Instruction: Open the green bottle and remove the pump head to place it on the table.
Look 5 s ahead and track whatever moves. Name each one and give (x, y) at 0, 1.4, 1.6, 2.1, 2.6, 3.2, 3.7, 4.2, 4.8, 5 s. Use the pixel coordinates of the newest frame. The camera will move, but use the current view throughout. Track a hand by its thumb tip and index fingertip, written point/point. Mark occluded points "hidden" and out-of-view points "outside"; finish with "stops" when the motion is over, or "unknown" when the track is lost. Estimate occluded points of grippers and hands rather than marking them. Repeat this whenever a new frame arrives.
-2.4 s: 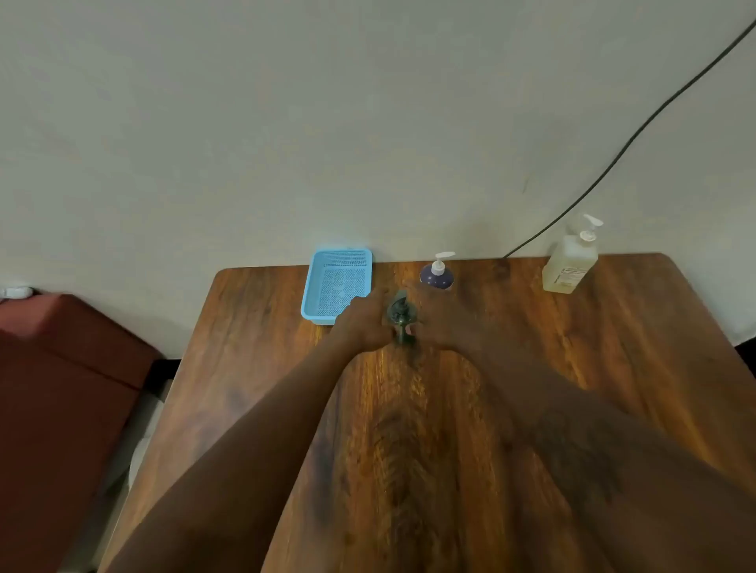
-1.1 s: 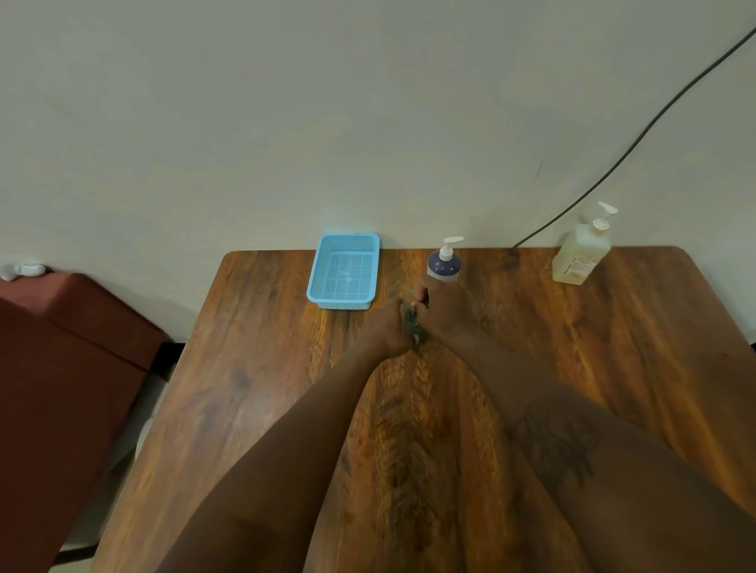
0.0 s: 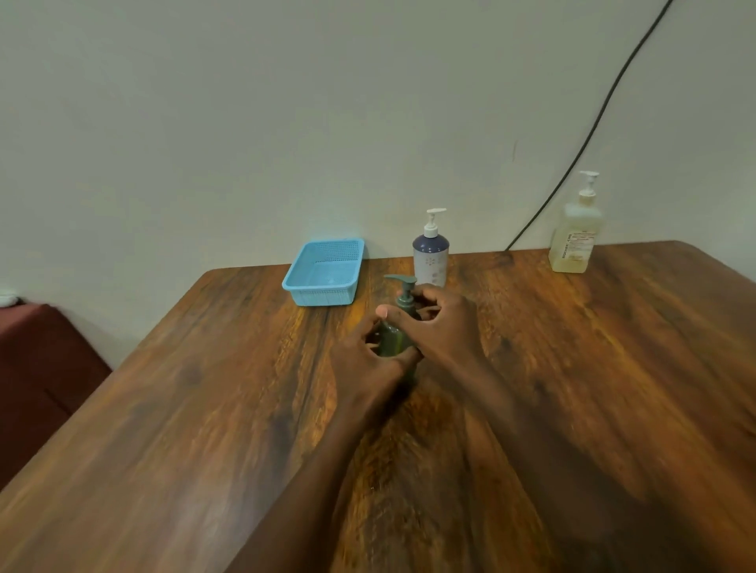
green translucent bottle: (396, 340) (395, 352) (395, 352) (390, 354) (395, 353) (388, 350) (374, 347) (369, 348) stops
dark green pump head with yellow tube: (405, 300) (406, 304) (403, 304) (400, 305) (413, 294) (456, 270) (450, 287) (426, 351) (420, 360) (425, 367)
left hand: (426, 343)/(387, 305) (423, 356)/(389, 318) (421, 352)/(381, 313) (420, 355)/(376, 313) (421, 357)/(381, 315) (411, 355)/(372, 316) (394, 348)/(353, 319) (396, 358)/(347, 322) (401, 369)/(334, 326) (399, 375)/(333, 327)
right hand: (384, 308)/(401, 293) (380, 324)/(392, 285) (385, 324)/(410, 255) (378, 326)/(398, 268) (407, 316)/(414, 265) (442, 283)/(474, 247) (440, 302)/(456, 281) (417, 351)/(433, 351) (411, 361)/(431, 353) (412, 358)/(434, 334)

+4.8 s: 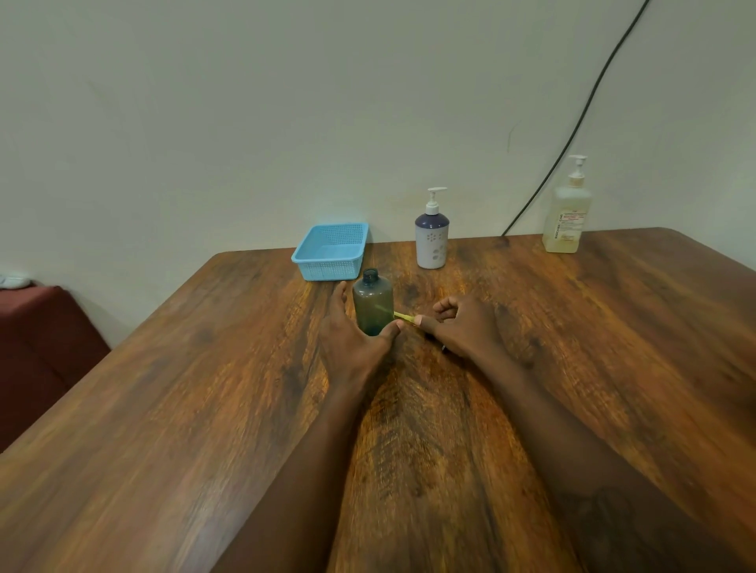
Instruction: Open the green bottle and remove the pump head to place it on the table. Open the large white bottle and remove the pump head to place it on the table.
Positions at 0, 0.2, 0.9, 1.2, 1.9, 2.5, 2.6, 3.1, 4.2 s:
dark green pump head with yellow tube: (423, 323) (427, 327) (403, 308) (403, 308) (403, 308) (403, 308) (403, 308) (403, 308) hidden
large white labeled bottle: (567, 217) (567, 217) (567, 217) (567, 217) (566, 219) (569, 219) (567, 219) (549, 239) (440, 321)
white pump head with tube: (576, 177) (576, 177) (576, 177) (576, 177) (573, 180) (576, 176) (574, 173) (552, 172) (445, 252)
left hand: (406, 319)/(344, 282) (404, 322)/(344, 279) (534, 238)/(495, 200) (576, 218)/(536, 187) (572, 230)/(554, 206) (574, 232)/(552, 204) (576, 231)/(551, 202) (564, 241)/(528, 213) (455, 326)/(425, 286)
right hand: (415, 317)/(433, 313) (417, 311)/(436, 293) (525, 239)/(559, 218) (572, 222)/(604, 206) (561, 235)/(580, 213) (563, 232)/(573, 214) (564, 235)/(572, 213) (547, 261)/(550, 231) (423, 259)/(438, 245)

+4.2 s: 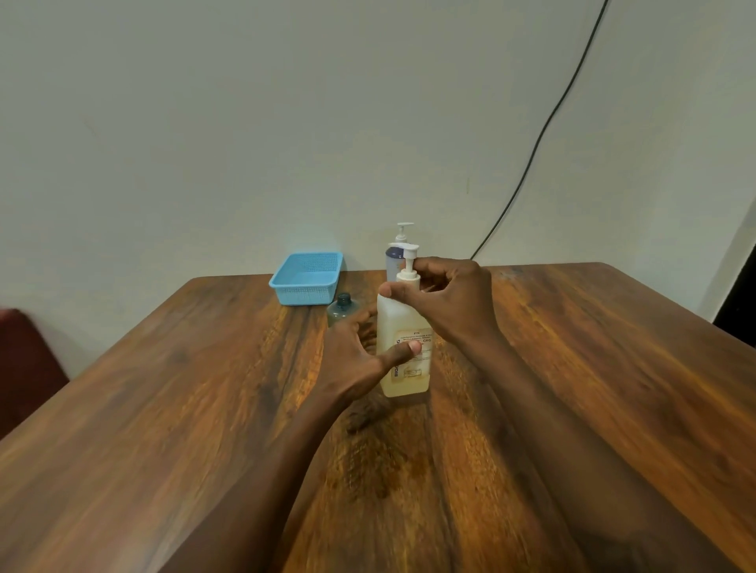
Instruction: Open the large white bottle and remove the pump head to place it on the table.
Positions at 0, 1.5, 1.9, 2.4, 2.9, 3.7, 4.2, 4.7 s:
white pump head with tube: (408, 278) (416, 269) (417, 270) (411, 272) (423, 243) (512, 183) (493, 275) (460, 334)
right hand: (388, 283)/(402, 272) (396, 276)/(411, 258) (399, 277)/(409, 239) (388, 286)/(410, 226) (416, 252)/(446, 203) (496, 190)/(551, 159) (476, 282)/(488, 268) (450, 337)/(455, 338)

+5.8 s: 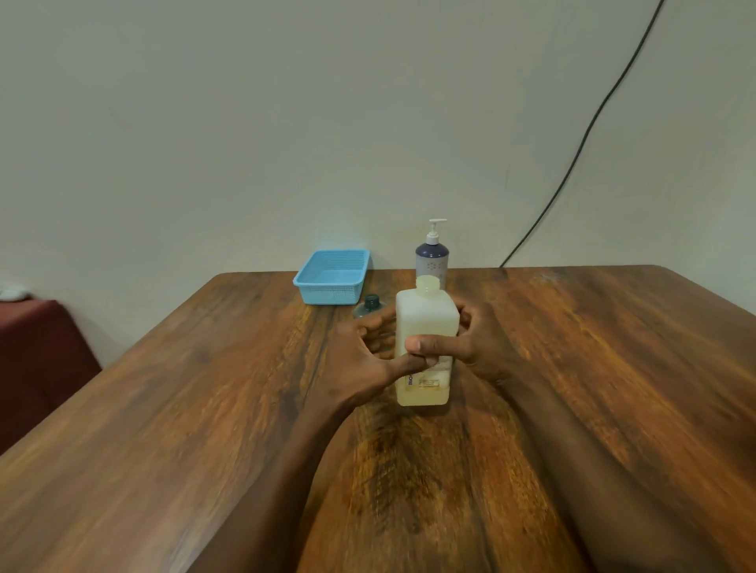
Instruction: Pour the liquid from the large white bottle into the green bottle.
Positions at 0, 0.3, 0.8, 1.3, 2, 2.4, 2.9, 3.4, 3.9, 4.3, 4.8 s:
green translucent bottle: (371, 311) (371, 311) (375, 342) (372, 357) (378, 330) (377, 326) (372, 327) (383, 324) (386, 319) stops
large white labeled bottle: (425, 345) (432, 340) (448, 340) (449, 338) (457, 289) (442, 275) (436, 278) (437, 272) (437, 263) stops
left hand: (434, 362)/(408, 303) (374, 324)/(347, 296) (390, 344)/(356, 310) (396, 364)/(370, 313) (410, 337)/(371, 279) (410, 336)/(369, 281) (405, 334)/(364, 281) (408, 332)/(370, 281) (410, 330)/(373, 277) stops
right hand: (414, 348)/(416, 310) (422, 332)/(431, 295) (440, 314)/(451, 294) (433, 321)/(454, 288) (434, 310)/(460, 257) (424, 298)/(444, 241) (418, 301)/(439, 242) (416, 296)/(437, 236) (422, 288)/(437, 227) stops

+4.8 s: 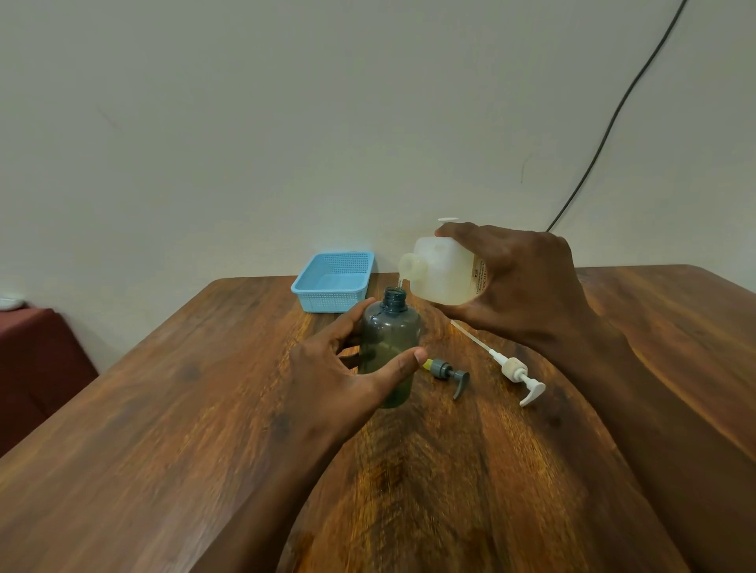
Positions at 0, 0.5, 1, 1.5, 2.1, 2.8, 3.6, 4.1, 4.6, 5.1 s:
left hand: (421, 354)/(376, 288) (420, 355)/(377, 290) (421, 357)/(379, 294) (423, 359)/(380, 294) (422, 359)/(381, 297) (423, 361)/(384, 300) (424, 362)/(386, 300) (425, 364)/(386, 301) (426, 365)/(390, 303) (427, 366)/(391, 304)
right hand: (433, 301)/(446, 227) (432, 300)/(445, 228) (436, 298)/(450, 226) (439, 298)/(450, 226) (442, 294)/(453, 222) (449, 291)/(456, 219) stops

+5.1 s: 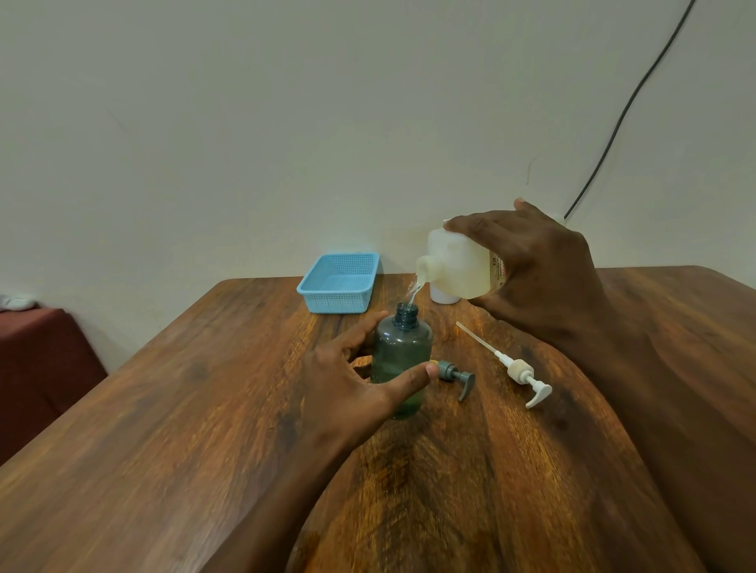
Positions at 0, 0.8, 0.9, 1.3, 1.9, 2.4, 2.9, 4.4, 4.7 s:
green translucent bottle: (402, 360) (402, 362) (401, 362) (403, 363) (403, 363) (403, 363) (405, 364) (388, 362) (380, 361)
large white labeled bottle: (463, 263) (464, 263) (464, 263) (464, 262) (465, 263) (464, 264) (462, 266) (453, 324) (440, 352)
left hand: (434, 367)/(397, 306) (434, 369)/(397, 307) (432, 369)/(396, 308) (434, 370)/(396, 308) (433, 372)/(396, 310) (433, 371)/(395, 310) (435, 373)/(395, 312) (417, 364)/(376, 306) (409, 363)/(369, 304)
right hand: (460, 293)/(461, 218) (461, 292)/(461, 218) (461, 293)/(460, 218) (460, 293)/(459, 219) (461, 292)/(458, 218) (461, 290)/(456, 220) (461, 291)/(453, 223) (435, 322)/(456, 264) (429, 344)/(444, 290)

